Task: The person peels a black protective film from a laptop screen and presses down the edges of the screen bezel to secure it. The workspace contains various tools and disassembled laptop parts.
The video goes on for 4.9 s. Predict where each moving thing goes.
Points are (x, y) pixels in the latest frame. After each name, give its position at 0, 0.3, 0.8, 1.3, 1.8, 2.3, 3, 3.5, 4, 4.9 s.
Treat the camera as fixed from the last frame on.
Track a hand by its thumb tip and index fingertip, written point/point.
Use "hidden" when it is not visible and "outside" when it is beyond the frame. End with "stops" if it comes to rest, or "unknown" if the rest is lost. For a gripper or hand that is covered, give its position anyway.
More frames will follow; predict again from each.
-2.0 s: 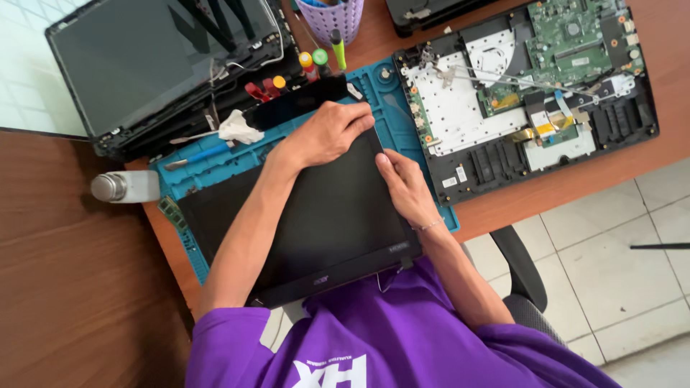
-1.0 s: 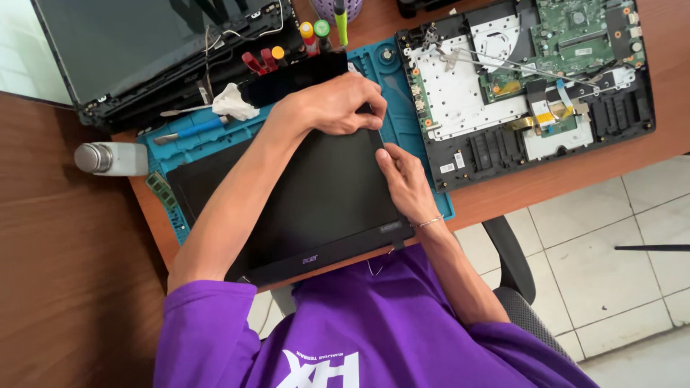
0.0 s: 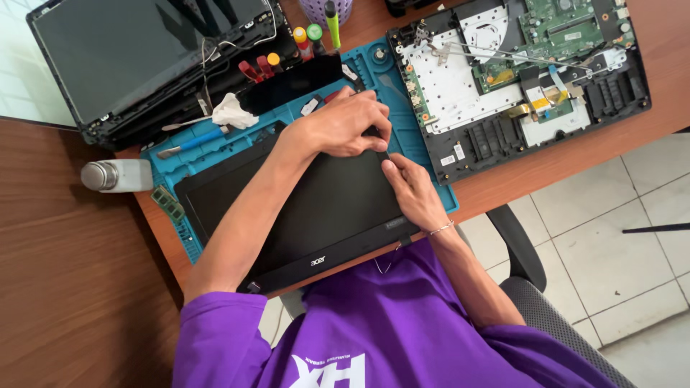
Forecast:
black Acer laptop screen assembly: (296, 197) (298, 198) (293, 197) (294, 196) (288, 191) (290, 193) (288, 193) (289, 193) (289, 196) (270, 208)
left hand: (383, 152)/(377, 150) (382, 154)/(376, 151) (382, 165)/(376, 159) (386, 173)/(380, 167) (390, 178)/(384, 176) (396, 192)/(387, 189) (396, 193)/(386, 192) (403, 200)/(393, 194) (383, 242)/(390, 205) (360, 230)/(370, 203)
right hand: (385, 161)/(392, 175) (393, 185)/(399, 198) (388, 178)/(401, 188) (395, 196)/(408, 211) (396, 196)/(402, 207) (402, 203)/(399, 206) (405, 208)/(403, 221) (408, 207)/(402, 216) (414, 195)/(415, 216) (391, 212)/(394, 195)

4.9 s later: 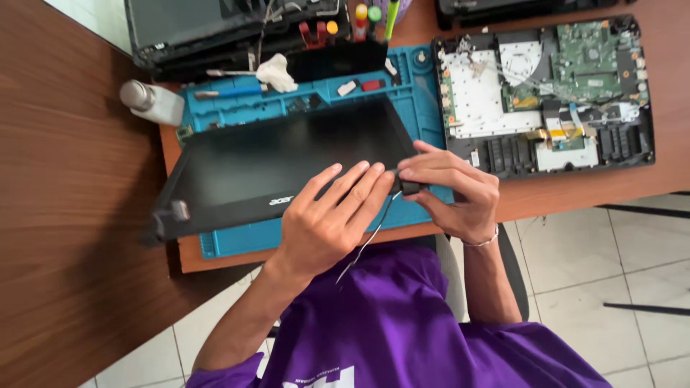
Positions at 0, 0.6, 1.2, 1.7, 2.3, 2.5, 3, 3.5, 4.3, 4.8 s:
left hand: (370, 197)/(386, 172) (405, 185)/(401, 173) (398, 185)/(395, 170) (394, 182)/(390, 161) (398, 177)/(398, 160) (400, 172)/(398, 165) (388, 179)/(386, 159) (382, 179)/(378, 161) (376, 176)/(372, 162) (352, 175)/(344, 159)
right hand: (401, 189)/(409, 169) (407, 182)/(418, 164) (410, 173)/(417, 160) (414, 172)/(424, 155) (418, 172)/(427, 155) (412, 171)/(424, 155) (404, 170)/(411, 157) (406, 171)/(410, 157) (409, 163)/(417, 154) (408, 171)/(413, 152)

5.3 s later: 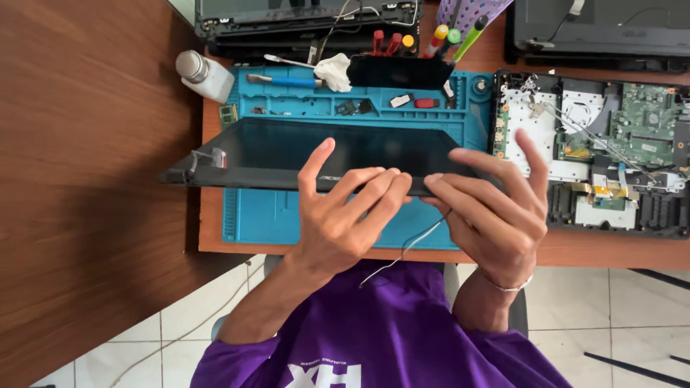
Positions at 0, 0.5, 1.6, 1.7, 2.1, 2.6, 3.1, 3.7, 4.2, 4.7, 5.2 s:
black Acer laptop screen assembly: (340, 157) (332, 157) (323, 161) (323, 162) (322, 162) (320, 162) (320, 165) (318, 175) (301, 181) (294, 182) (280, 196)
left hand: (408, 189)/(405, 175) (385, 182)/(381, 174) (360, 179)/(358, 174) (361, 186)/(355, 175) (342, 185)/(337, 175) (323, 191)/(318, 170) (287, 189)/(281, 175) (262, 197)/(261, 190) (206, 205)/(181, 200) (205, 203)/(177, 198) (193, 204)/(160, 186)
right hand: (419, 195)/(431, 181) (418, 184)/(429, 176) (415, 197)/(383, 168) (422, 198)/(384, 168) (420, 185)/(389, 168) (412, 186)/(389, 169) (411, 187)/(389, 171) (399, 196)/(387, 181) (395, 188)/(385, 170) (384, 189)/(367, 178) (214, 203)/(211, 191)

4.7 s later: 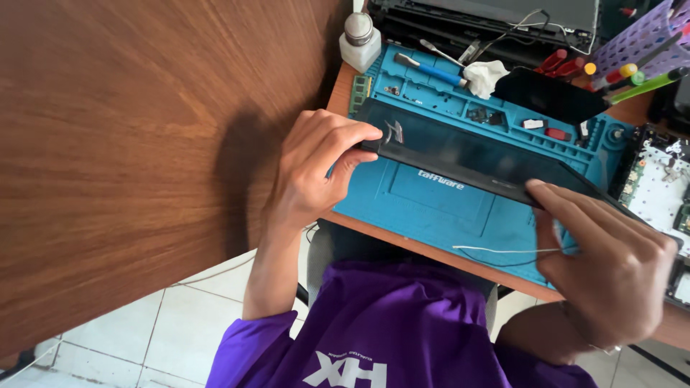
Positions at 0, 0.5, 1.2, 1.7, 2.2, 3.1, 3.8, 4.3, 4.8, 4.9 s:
black Acer laptop screen assembly: (474, 162) (477, 168) (472, 162) (472, 161) (463, 167) (447, 189) (452, 190) (448, 194) (446, 185) (447, 181)
left hand: (378, 148)/(372, 132) (371, 144)/(366, 115) (367, 148)/(362, 125) (352, 142)/(352, 132) (344, 162)/(340, 147) (337, 172)/(346, 158) (346, 164)/(337, 180) (376, 93)/(366, 120) (364, 88)/(351, 119) (368, 87)/(354, 111)
right hand: (541, 202)/(535, 185) (389, 151)/(398, 139) (389, 154)/(397, 140) (391, 157)/(399, 143) (480, 203)/(468, 186) (577, 299)/(604, 263) (543, 248)/(541, 236) (539, 249)/(531, 246) (554, 200)/(543, 192) (553, 198)/(543, 190)

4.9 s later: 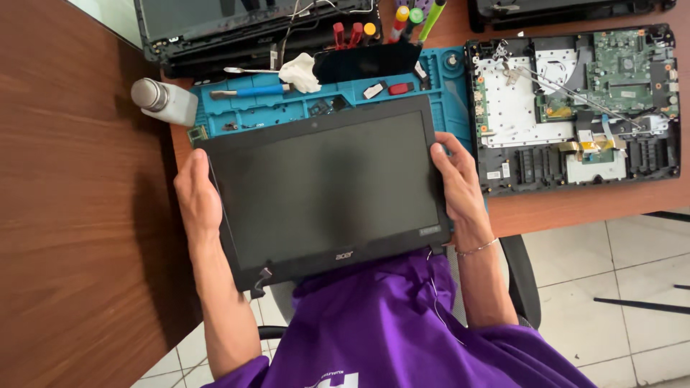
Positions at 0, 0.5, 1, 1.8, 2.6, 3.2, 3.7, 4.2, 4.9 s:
black Acer laptop screen assembly: (328, 189) (331, 178) (326, 176) (325, 160) (327, 155) (327, 154) (325, 154) (330, 157) (334, 161)
left hand: (195, 152)/(204, 177) (215, 185)/(212, 171) (215, 187)/(212, 171) (227, 157)/(211, 144) (227, 163)/(209, 144) (229, 164)/(216, 148) (233, 170)/(225, 154) (262, 225)/(256, 205) (375, 234)/(373, 208)
right hand: (435, 145)/(425, 139) (438, 140)/(427, 133) (431, 143)/(430, 121) (423, 153)/(434, 116) (434, 164)/(434, 119) (429, 161)/(428, 124) (428, 161)/(421, 130) (431, 210)/(420, 189) (430, 237)/(431, 218)

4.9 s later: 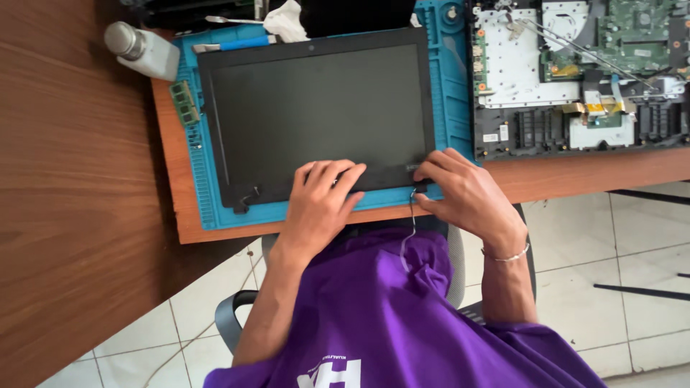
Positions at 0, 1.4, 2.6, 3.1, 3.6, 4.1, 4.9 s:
glossy black film sheet: (355, 14) (355, 14) (355, 14) (355, 14) (356, 8) (343, 44) (340, 142)
left hand: (361, 193)/(359, 165) (363, 189)/(362, 147) (362, 189)/(366, 149) (365, 189)/(368, 146) (317, 18)/outside (298, 44)/(287, 32) (336, 139)/(338, 132)
right hand: (418, 198)/(420, 177) (392, 192)/(385, 134) (393, 194)/(386, 128) (393, 193)/(383, 136) (392, 192)/(381, 139) (395, 142)/(411, 84) (393, 177)/(394, 153)

